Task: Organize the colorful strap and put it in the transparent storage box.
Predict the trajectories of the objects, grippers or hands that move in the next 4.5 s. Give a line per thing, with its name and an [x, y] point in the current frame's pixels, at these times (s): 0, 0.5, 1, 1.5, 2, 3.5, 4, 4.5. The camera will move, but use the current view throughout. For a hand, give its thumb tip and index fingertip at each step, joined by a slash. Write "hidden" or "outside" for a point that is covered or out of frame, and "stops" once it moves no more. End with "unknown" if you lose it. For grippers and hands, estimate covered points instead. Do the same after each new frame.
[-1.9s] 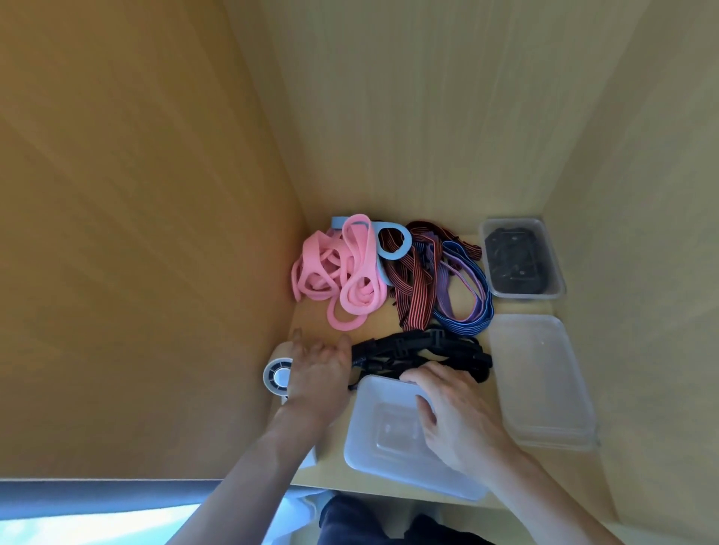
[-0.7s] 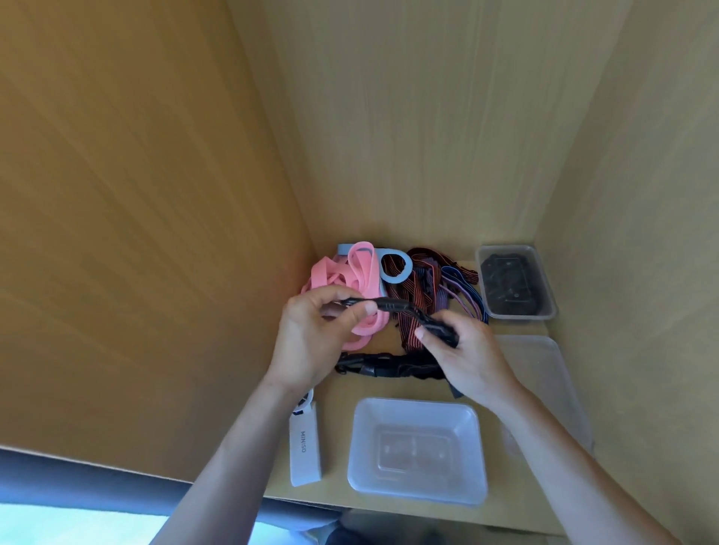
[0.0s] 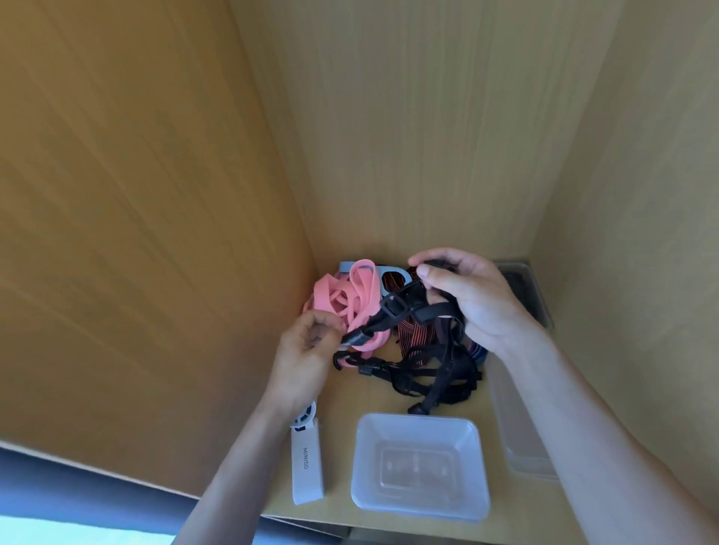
black strap with hooks: [421, 306] [406, 288] [385, 279] [426, 215] [418, 217] [411, 235] [414, 232] [411, 228]
left hand: [337, 331]/[343, 329] [375, 289]/[376, 300] [368, 236]/[357, 259] [336, 201]/[343, 252] [325, 189]/[308, 247] [303, 178]/[316, 214] [356, 256]/[346, 263] [327, 231]/[321, 255]
right hand: [418, 274]/[410, 267] [395, 265]/[391, 245] [385, 296]/[386, 277] [417, 219]/[408, 207] [440, 222]/[425, 221] [424, 242]/[430, 252] [446, 224]/[438, 232] [465, 246]/[476, 244]

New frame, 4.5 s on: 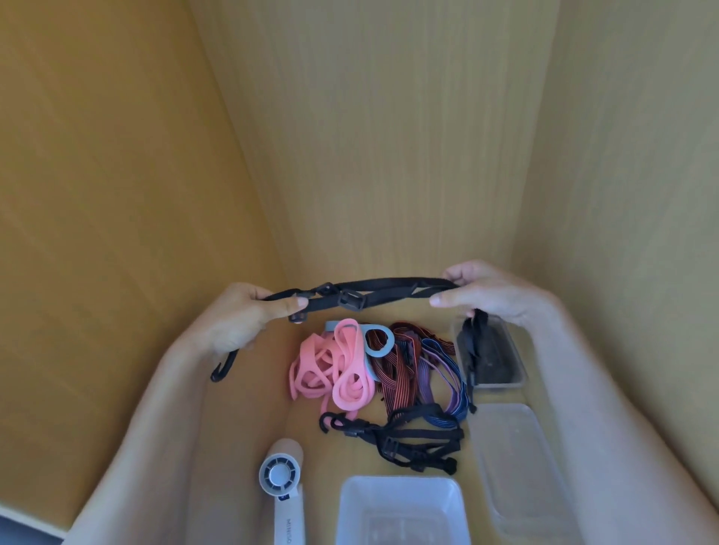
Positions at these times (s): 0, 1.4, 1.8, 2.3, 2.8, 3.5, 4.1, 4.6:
black strap with hooks: [382, 290] [388, 311] [377, 319] [376, 319] [363, 322] [348, 328] [361, 333] [356, 353]
left hand: [307, 297]/[303, 317] [405, 357]/[396, 359] [373, 367]/[366, 369] [349, 371]/[344, 369] [346, 355]/[352, 352] [331, 352]/[343, 353] [344, 357]/[351, 357] [359, 324]/[368, 356]
right hand: [429, 304]/[438, 303] [406, 242]/[412, 254] [418, 273]/[418, 265] [431, 280]/[435, 271] [412, 315]/[402, 304] [372, 347]/[385, 348] [396, 323]/[401, 339] [365, 332]/[358, 349]

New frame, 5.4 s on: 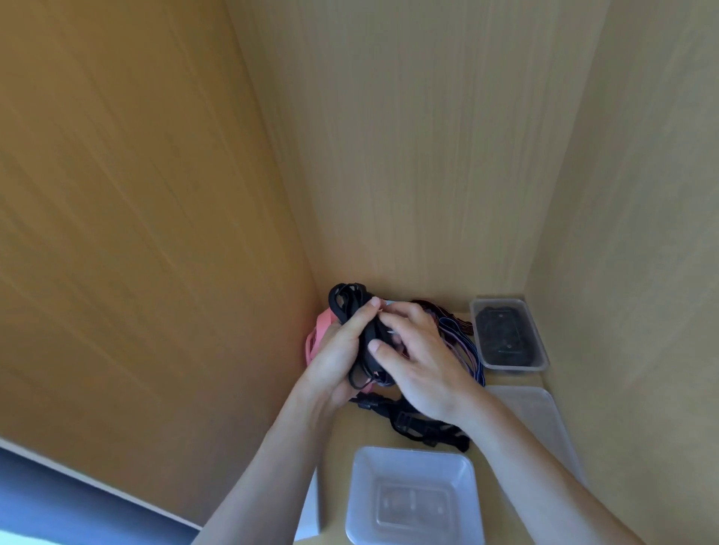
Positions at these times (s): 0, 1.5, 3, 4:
black strap with hooks: [364, 331] [392, 339] [381, 441] [389, 472]
left hand: [387, 297]/[399, 306] [405, 356]/[410, 364] [387, 415]/[409, 418] [374, 478]/[399, 475]
right hand: [371, 341]/[366, 314] [394, 335]/[380, 302] [364, 471]/[384, 409] [405, 478]/[414, 481]

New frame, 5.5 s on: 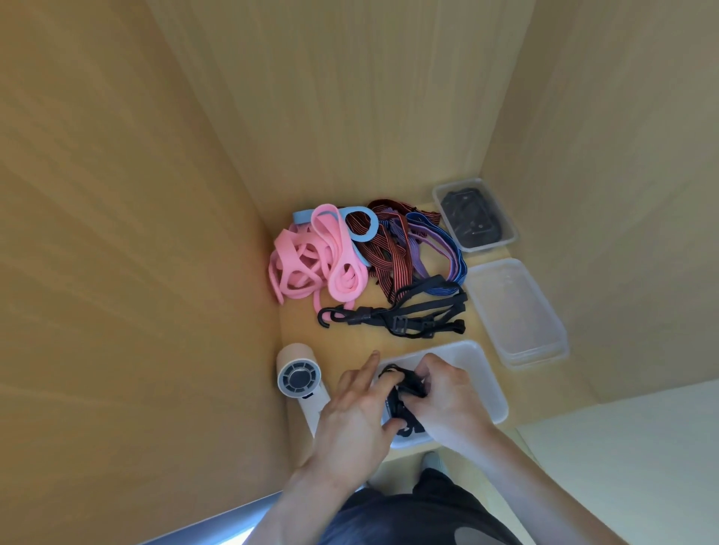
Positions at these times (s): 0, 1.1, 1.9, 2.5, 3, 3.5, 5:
black strap with hooks: [404, 397] [414, 382] [420, 386] stops
black strap with hooks: [402, 316] [402, 316] [412, 305] [409, 277] [437, 257] [435, 284] [425, 222]
left hand: [404, 416]/[404, 368] [417, 404]/[399, 362] [382, 378]/[359, 336] [352, 259]/[329, 222] [360, 208]/[372, 210] [366, 177]/[378, 177] [391, 219]/[397, 219]
right hand: [403, 391]/[415, 384] [416, 380]/[436, 384] [363, 316]/[350, 308] [382, 272]/[382, 272] [413, 213]/[401, 218] [465, 149]/[439, 157] [413, 245]/[410, 215]

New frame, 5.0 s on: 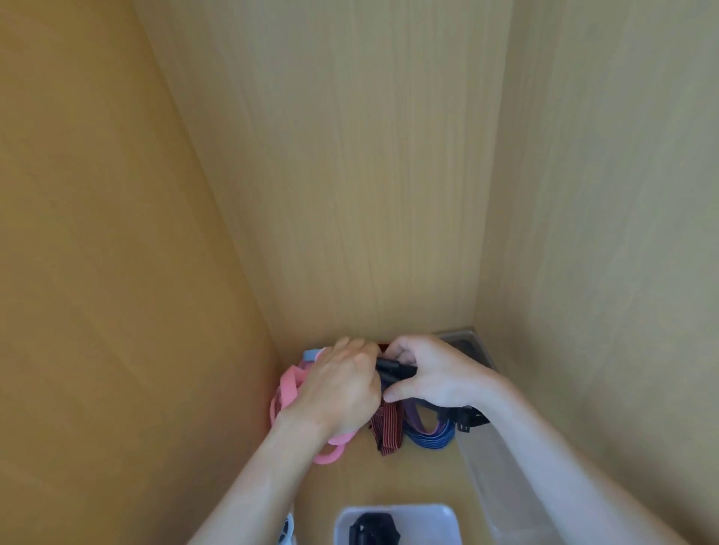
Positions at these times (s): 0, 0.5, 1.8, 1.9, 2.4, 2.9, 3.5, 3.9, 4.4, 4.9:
black strap with hooks: [402, 373] [397, 383] [403, 373] [399, 362] [380, 356] [378, 371] [375, 372] [372, 394] [375, 428] [375, 426]
left hand: [366, 371]/[372, 371] [355, 397]/[360, 404] [385, 391]/[364, 402] [382, 380]/[364, 393] [365, 347]/[363, 367] [367, 361]/[376, 379] [375, 357]/[386, 347] [374, 373]/[384, 355] [387, 413]/[394, 389] [393, 412]/[391, 395]
right hand: [383, 396]/[382, 368] [404, 392]/[412, 398] [434, 367]/[437, 377] [430, 351]/[426, 360] [375, 374]/[380, 361] [386, 362]/[382, 359] [395, 387]/[388, 341] [375, 388]/[374, 347] [377, 375]/[380, 364] [383, 387]/[388, 380]

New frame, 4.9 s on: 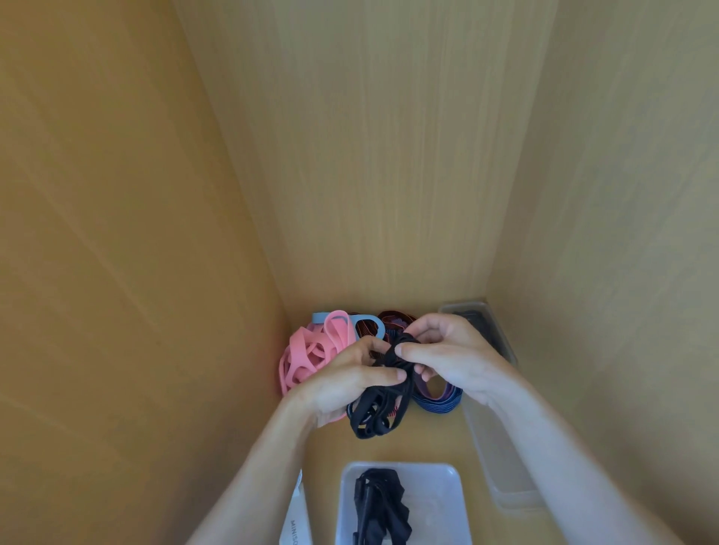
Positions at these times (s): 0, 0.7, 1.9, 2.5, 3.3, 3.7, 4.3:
black strap with hooks: [384, 388] [382, 373] [400, 419] [413, 465] [429, 495] [428, 495] [420, 504]
left hand: [404, 375]/[402, 359] [397, 385]/[408, 364] [409, 427]/[413, 400] [412, 456]/[422, 429] [407, 521]/[419, 459] [416, 540]/[413, 453] [412, 543]/[412, 462]
right hand: [396, 351]/[400, 344] [402, 340]/[404, 330] [419, 410]/[408, 385] [428, 443]/[420, 425] [436, 490]/[436, 463] [434, 490]/[439, 471] [427, 530]/[437, 469]

